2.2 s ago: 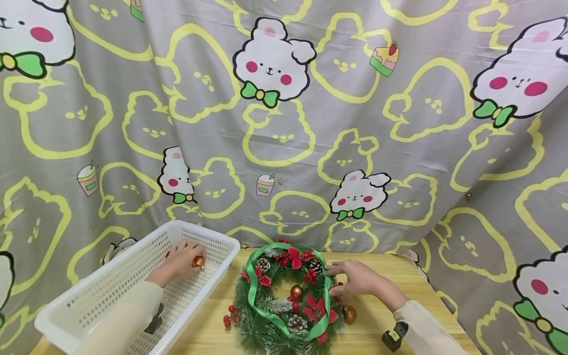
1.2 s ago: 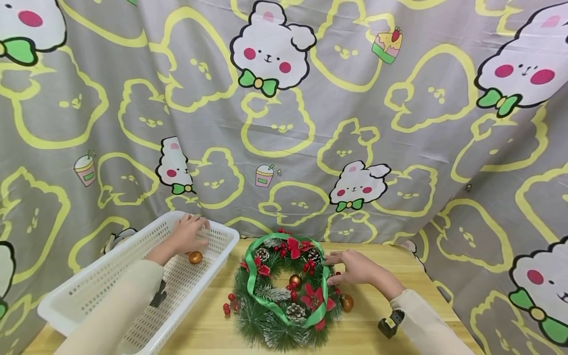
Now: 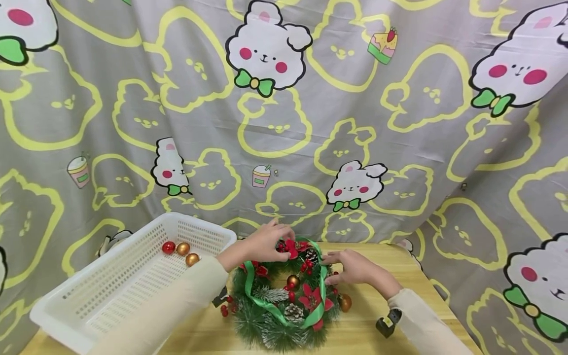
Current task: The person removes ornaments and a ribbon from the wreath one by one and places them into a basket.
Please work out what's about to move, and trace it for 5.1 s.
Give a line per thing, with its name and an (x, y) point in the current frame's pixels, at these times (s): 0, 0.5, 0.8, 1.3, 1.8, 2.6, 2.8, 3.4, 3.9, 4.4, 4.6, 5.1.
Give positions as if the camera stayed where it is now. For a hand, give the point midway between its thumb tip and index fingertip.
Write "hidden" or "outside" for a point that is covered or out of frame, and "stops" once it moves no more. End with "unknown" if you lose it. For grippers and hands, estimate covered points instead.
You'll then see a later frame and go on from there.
gold ball ornament: (292, 282) (292, 282) hidden hidden hidden (295, 279) (294, 277) (295, 267) (293, 254) (281, 240) (273, 233) (244, 218)
left hand: (293, 250) (299, 267) (300, 274) (296, 282) (295, 284) (290, 281) (291, 283) (298, 275) (297, 260) (286, 245) (278, 237) (249, 221)

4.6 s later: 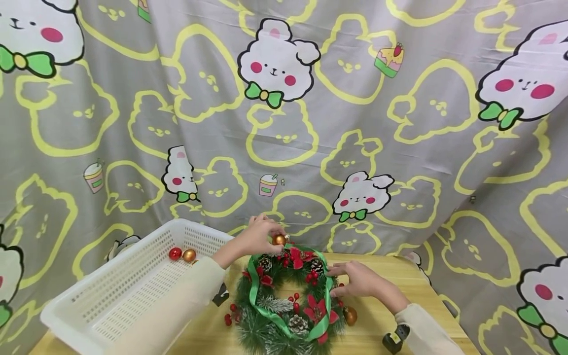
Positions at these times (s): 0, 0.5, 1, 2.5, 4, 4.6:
gold ball ornament: (279, 241) (251, 225) (219, 225) (176, 255) (181, 263) (184, 262)
left hand: (284, 245) (255, 228) (221, 226) (176, 261) (180, 268) (183, 265)

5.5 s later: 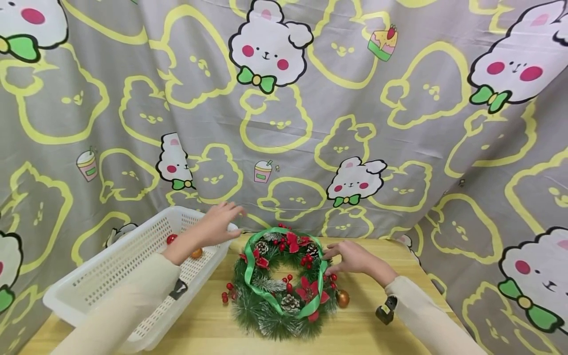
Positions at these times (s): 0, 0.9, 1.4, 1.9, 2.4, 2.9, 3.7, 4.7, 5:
gold ball ornament: (343, 299) (343, 299) (342, 299) (342, 300) (342, 300) (331, 269) (340, 267) stops
left hand: (243, 225) (346, 305) (356, 309) (350, 316) (347, 305) (338, 274) (346, 273) stops

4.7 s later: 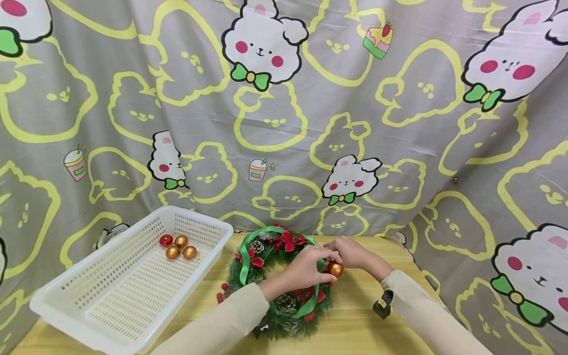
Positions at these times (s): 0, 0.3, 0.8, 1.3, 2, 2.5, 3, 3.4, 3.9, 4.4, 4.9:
gold ball ornament: (335, 268) (333, 268) (328, 269) (326, 269) (318, 266) (309, 252) (283, 226) (247, 205) (204, 204) (188, 218) (182, 228)
left hand: (340, 273) (339, 275) (332, 275) (329, 274) (321, 271) (313, 258) (287, 230) (251, 206) (208, 205) (191, 220) (185, 231)

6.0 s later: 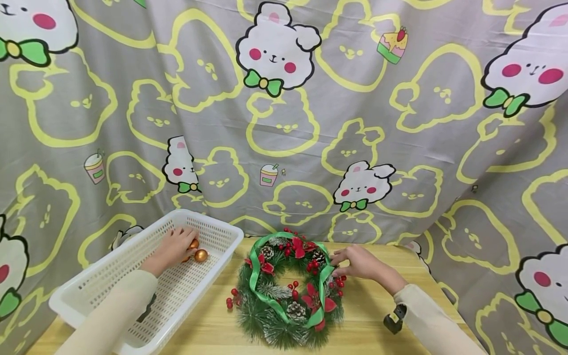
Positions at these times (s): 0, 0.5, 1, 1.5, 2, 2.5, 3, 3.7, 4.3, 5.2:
green satin ribbon: (280, 235) (280, 235) (280, 235) (280, 235) (280, 235) (280, 235) (280, 235) (293, 236) (290, 233) (282, 224)
left hand: (195, 245) (195, 249) (195, 250) (198, 246) (207, 230) (239, 207) (280, 223) (293, 239) (288, 238) (281, 219)

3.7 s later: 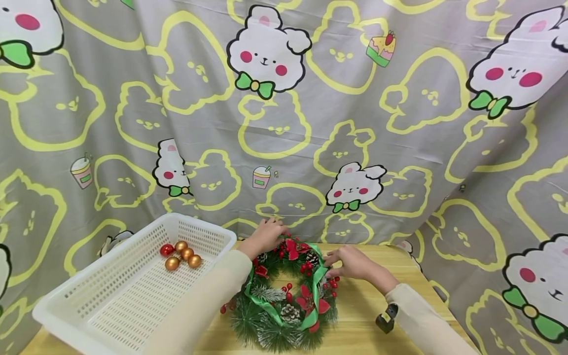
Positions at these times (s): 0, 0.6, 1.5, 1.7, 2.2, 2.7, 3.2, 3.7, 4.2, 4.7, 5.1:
green satin ribbon: (286, 238) (283, 235) (275, 226) (275, 225) (276, 225) (281, 219) (279, 223) (260, 230) (243, 225) (230, 228) (206, 225)
left hand: (286, 241) (281, 240) (274, 221) (272, 221) (272, 213) (274, 203) (262, 195) (238, 188) (215, 175) (192, 159) (169, 148)

